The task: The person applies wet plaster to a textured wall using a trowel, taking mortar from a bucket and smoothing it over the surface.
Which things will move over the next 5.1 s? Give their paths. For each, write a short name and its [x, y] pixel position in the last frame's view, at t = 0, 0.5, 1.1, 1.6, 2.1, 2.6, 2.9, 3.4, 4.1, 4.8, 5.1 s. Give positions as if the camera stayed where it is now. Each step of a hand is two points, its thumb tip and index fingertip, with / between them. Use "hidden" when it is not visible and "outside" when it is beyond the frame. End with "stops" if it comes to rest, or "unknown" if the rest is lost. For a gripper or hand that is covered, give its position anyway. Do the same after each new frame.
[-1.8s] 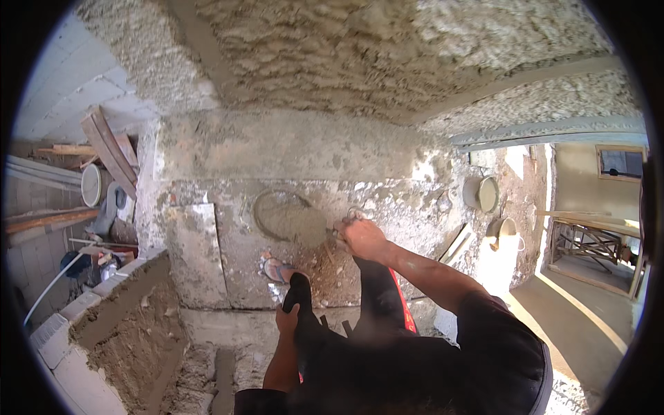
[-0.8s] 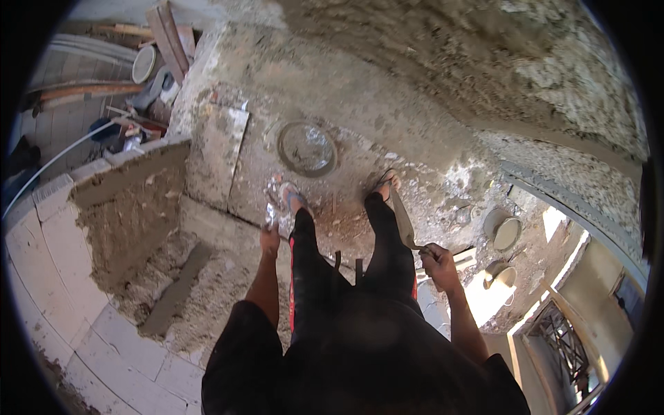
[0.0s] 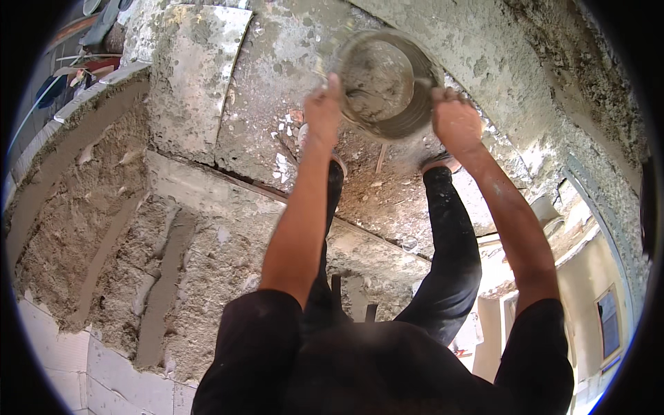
steel masonry trowel with wooden handle: [405, 83] [401, 113] [539, 337] hidden [569, 220] hidden hidden hidden [474, 128] [473, 123] [578, 217]
mortar-coated bucket: [385, 85] [404, 88] [371, 91] [371, 91] [371, 91] [371, 91] [371, 91] [371, 91] [371, 91] [417, 141] [516, 318]
left hand: [332, 77]/[342, 85] [347, 94]/[356, 97] [281, 216]/[268, 207] [330, 263]/[308, 256] [317, 174]/[301, 162] [294, 262]/[282, 260] [343, 248]/[321, 243] [337, 251]/[313, 243] [303, 125]/[298, 127] [363, 155]/[345, 148] [463, 333]/[450, 319]
right hand: [434, 110]/[434, 105] [420, 140]/[423, 125] [545, 350]/[559, 333] unknown

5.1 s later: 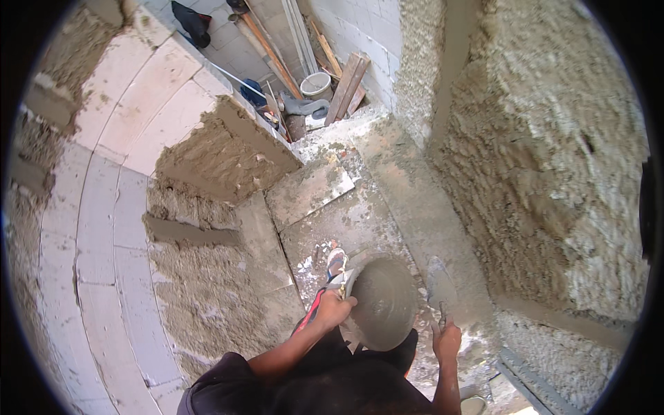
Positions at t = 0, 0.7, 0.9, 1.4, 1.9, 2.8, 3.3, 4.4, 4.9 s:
steel masonry trowel with wooden handle: [442, 301] [386, 348] [387, 366] [394, 389] [428, 408] [436, 385] [435, 395] [440, 387] [441, 389]
mortar-coated bucket: [382, 302] [383, 368] [377, 380] [383, 394] [411, 388] [432, 389] [420, 389] [429, 395] [425, 385]
left hand: [354, 300]/[350, 300] [352, 376]/[350, 377] [348, 390]/[347, 390] [354, 405]/[354, 409] [373, 402]/[371, 404] [397, 404]/[394, 408] [387, 407]/[385, 406] [396, 408]/[394, 412] [390, 403]/[388, 406]
right hand: [433, 326]/[441, 324] [406, 356]/[408, 354] [411, 369]/[411, 365] [418, 399]/[423, 390] outside/[461, 405] [450, 394]/[450, 389] [457, 406]/[463, 395] [459, 396]/[460, 390] [466, 399]/[472, 388]

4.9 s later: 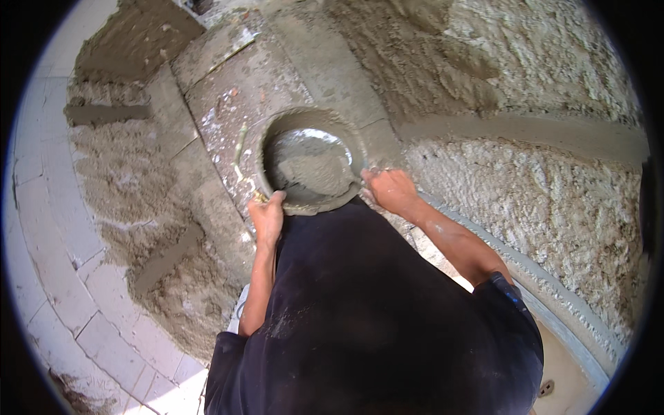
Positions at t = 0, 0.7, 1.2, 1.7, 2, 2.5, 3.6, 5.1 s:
steel masonry trowel with wooden handle: [334, 176] [411, 101] [352, 158] [335, 166] [323, 146] [420, 40] [439, 110] [335, 165]
mortar-coated bucket: [309, 161] [300, 156] [321, 159] [313, 156] [297, 148] [291, 107] [312, 138] [322, 153]
left hand: [279, 192]/[278, 198] [274, 190]/[272, 197] [287, 188]/[285, 195] [279, 187]/[280, 193] [267, 181]/[267, 186] [257, 136]/[255, 141] [276, 161]/[271, 164] [288, 174]/[288, 179]
right hand: [368, 191]/[371, 178] [447, 127]/[452, 124] [376, 161]/[375, 161] [365, 184]/[369, 175] [369, 159]/[371, 147] [439, 58]/[444, 65] [483, 154]/[489, 145] [362, 192]/[365, 180]

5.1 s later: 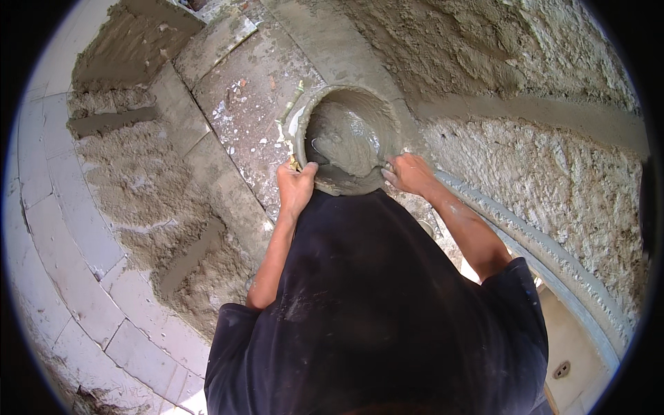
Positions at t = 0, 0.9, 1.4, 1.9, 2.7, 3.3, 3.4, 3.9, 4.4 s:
steel masonry trowel with wooden handle: [359, 150] [505, 111] [543, 115] [453, 152] [381, 123] [361, 138] [359, 126] outside [362, 50]
mortar-coated bucket: [348, 140] [345, 130] [344, 132] [345, 138] [360, 146] [348, 123] [341, 118] [319, 73] [330, 69]
left hand: [314, 164]/[314, 168] [307, 154]/[302, 162] [309, 156]/[303, 163] [308, 159]/[305, 160] [326, 169]/[324, 175] [310, 145]/[309, 150] [304, 139]/[302, 145] [282, 94]/[280, 100] [291, 86]/[288, 93]
right hand: [388, 177]/[390, 164] [521, 137]/[522, 139] [553, 146]/[556, 145] [485, 168]/[483, 164] [410, 152]/[407, 145] [384, 157]/[388, 147] [388, 144]/[393, 135] outside/[443, 5] [384, 78]/[386, 72]

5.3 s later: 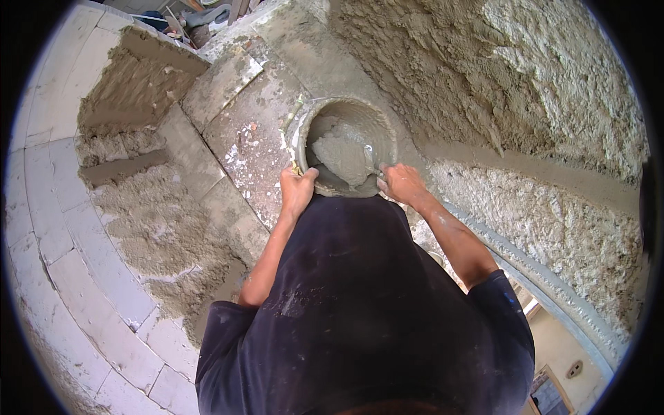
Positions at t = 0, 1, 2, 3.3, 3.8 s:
steel masonry trowel with wooden handle: [356, 163] [404, 18] [430, 40] [334, 137] [329, 27]
mortar-coated bucket: [347, 146] [319, 106] [324, 119] [328, 111] [278, 68]
left hand: [313, 169]/[313, 173] [283, 120]/[279, 127] [290, 144]/[287, 151] [292, 133]/[290, 138] [257, 95]/[254, 105]
right hand: [381, 182]/[384, 172] [418, 32]/[429, 39] [439, 61]/[444, 68] [357, 159]/[360, 144] [360, 28]/[364, 32]

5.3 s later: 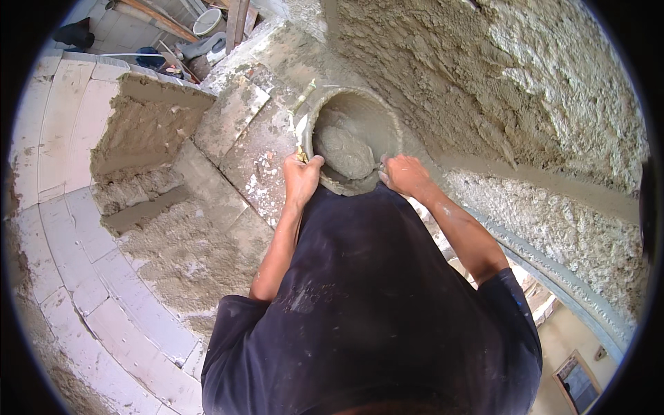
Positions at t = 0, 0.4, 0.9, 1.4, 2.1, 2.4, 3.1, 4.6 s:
steel masonry trowel with wooden handle: [357, 158] [336, 113] outside outside [341, 28] [373, 33] [346, 117] [342, 110]
mortar-coated bucket: [353, 139] [303, 108] [274, 96] [274, 94] [272, 95] [280, 98] [347, 119] [270, 177]
left hand: [317, 157]/[316, 163] [278, 133]/[278, 143] [252, 118]/[253, 121] [252, 114]/[251, 119] [247, 111]/[246, 116] [254, 114]/[250, 122] [298, 103]/[291, 112] [246, 198]/[245, 205]
right hand: [384, 176]/[387, 167] [383, 115]/[387, 103] outside outside [380, 11]/[388, 19] [404, 49]/[412, 54] [369, 151]/[369, 143] [390, 101]/[388, 103]

